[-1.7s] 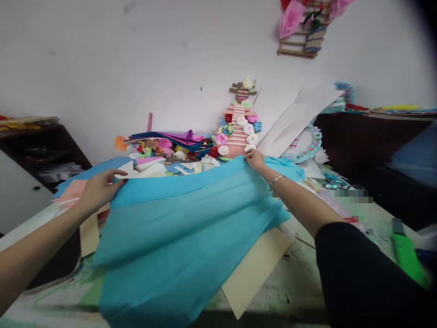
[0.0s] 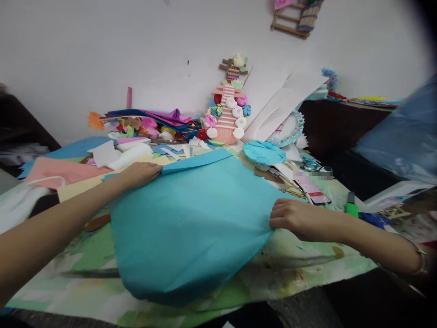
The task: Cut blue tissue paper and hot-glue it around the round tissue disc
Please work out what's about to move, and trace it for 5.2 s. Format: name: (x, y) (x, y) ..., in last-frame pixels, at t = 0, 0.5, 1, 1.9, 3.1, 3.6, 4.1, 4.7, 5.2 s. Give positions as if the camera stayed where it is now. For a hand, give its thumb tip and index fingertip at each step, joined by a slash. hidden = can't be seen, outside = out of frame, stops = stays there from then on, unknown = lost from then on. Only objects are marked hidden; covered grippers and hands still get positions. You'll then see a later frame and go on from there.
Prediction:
large blue tissue paper sheet: (193, 221) (188, 218) (164, 196) (186, 190) (177, 208) (163, 197) (169, 196) (167, 195) (172, 192)
right hand: (284, 222)/(283, 236) (289, 228)/(283, 238) (245, 177)/(237, 181) (257, 152)/(247, 150) (271, 164)/(279, 162) (223, 156)/(224, 152) (249, 158)/(245, 155) (246, 174)/(251, 173) (253, 173)/(255, 172)

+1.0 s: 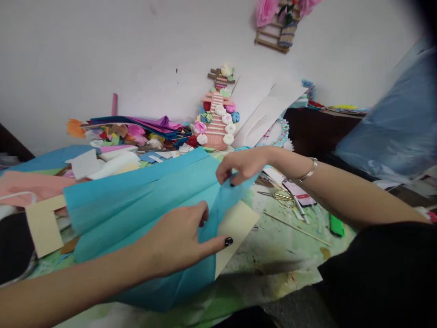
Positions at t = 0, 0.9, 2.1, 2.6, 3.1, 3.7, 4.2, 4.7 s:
large blue tissue paper sheet: (150, 210) (173, 202) (166, 218) (152, 208) (157, 206) (156, 205) (161, 202) (162, 198)
left hand: (225, 237)/(207, 228) (158, 225)/(170, 212) unknown
right hand: (234, 184)/(227, 189) (244, 160)/(234, 158) (259, 170)/(267, 168) (214, 162)/(214, 158) (239, 164)/(235, 160) (236, 180)/(241, 179) (243, 179)/(245, 177) (242, 169)/(247, 172)

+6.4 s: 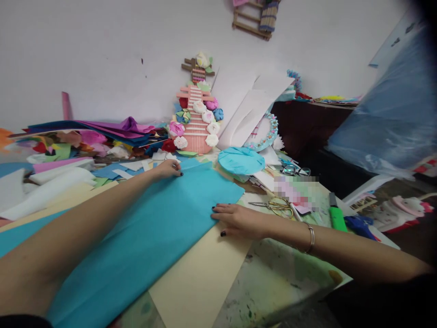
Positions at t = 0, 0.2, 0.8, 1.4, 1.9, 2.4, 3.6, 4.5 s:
large blue tissue paper sheet: (147, 232) (148, 231) (132, 233) (130, 221) (125, 217) (119, 248) (145, 237) (141, 237)
left hand: (183, 175)/(179, 171) (183, 174)/(179, 168) (161, 180)/(155, 177) (153, 172)/(149, 169) (154, 167)/(144, 157) (182, 202)/(190, 186) (184, 191)/(190, 178) (213, 281)/(202, 242)
right hand: (220, 234)/(210, 218) (222, 232)/(212, 218) (212, 240)/(196, 226) (186, 230)/(170, 221) (174, 221)/(173, 220) (191, 249)/(184, 234) (227, 224)/(221, 208) (232, 213)/(232, 205)

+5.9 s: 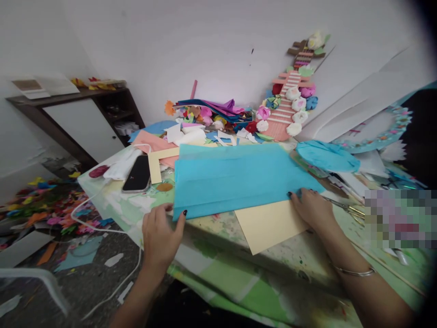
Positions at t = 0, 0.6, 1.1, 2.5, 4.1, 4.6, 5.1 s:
large blue tissue paper sheet: (239, 178) (238, 175) (235, 180) (230, 179) (229, 179) (230, 180) (234, 180)
left hand: (183, 211)/(175, 206) (183, 179)/(175, 176) (178, 183)/(175, 179) (247, 229)/(244, 207) (202, 241)/(202, 218) (180, 226)/(190, 222) (180, 225)/(188, 224)
right hand: (293, 194)/(300, 198) (293, 192)/(299, 190) (293, 192)/(297, 190) (260, 220)/(255, 196) (300, 193)/(310, 196) (276, 199)/(284, 197) (207, 234)/(199, 217)

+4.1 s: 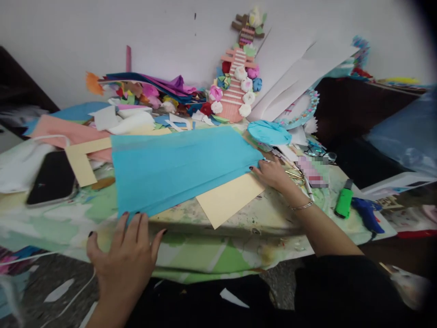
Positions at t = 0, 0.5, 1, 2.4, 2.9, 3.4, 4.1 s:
left hand: (161, 234)/(158, 212) (131, 228)/(145, 220) (132, 226)/(142, 222) (157, 226)/(170, 207) (142, 233)/(155, 216) (144, 231)/(159, 214) (153, 226)/(158, 218)
right hand: (251, 167)/(259, 169) (232, 176)/(239, 173) (167, 225)/(155, 211) (198, 193)/(196, 174) (224, 183)/(221, 162) (245, 174)/(243, 153) (258, 164)/(255, 151)

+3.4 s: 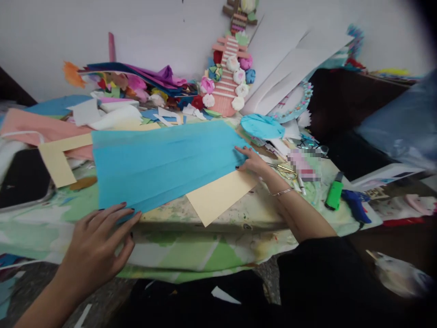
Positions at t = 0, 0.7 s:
left hand: (131, 231)/(146, 213) (141, 225)/(146, 217)
right hand: (238, 169)/(236, 147) (251, 158)/(248, 145)

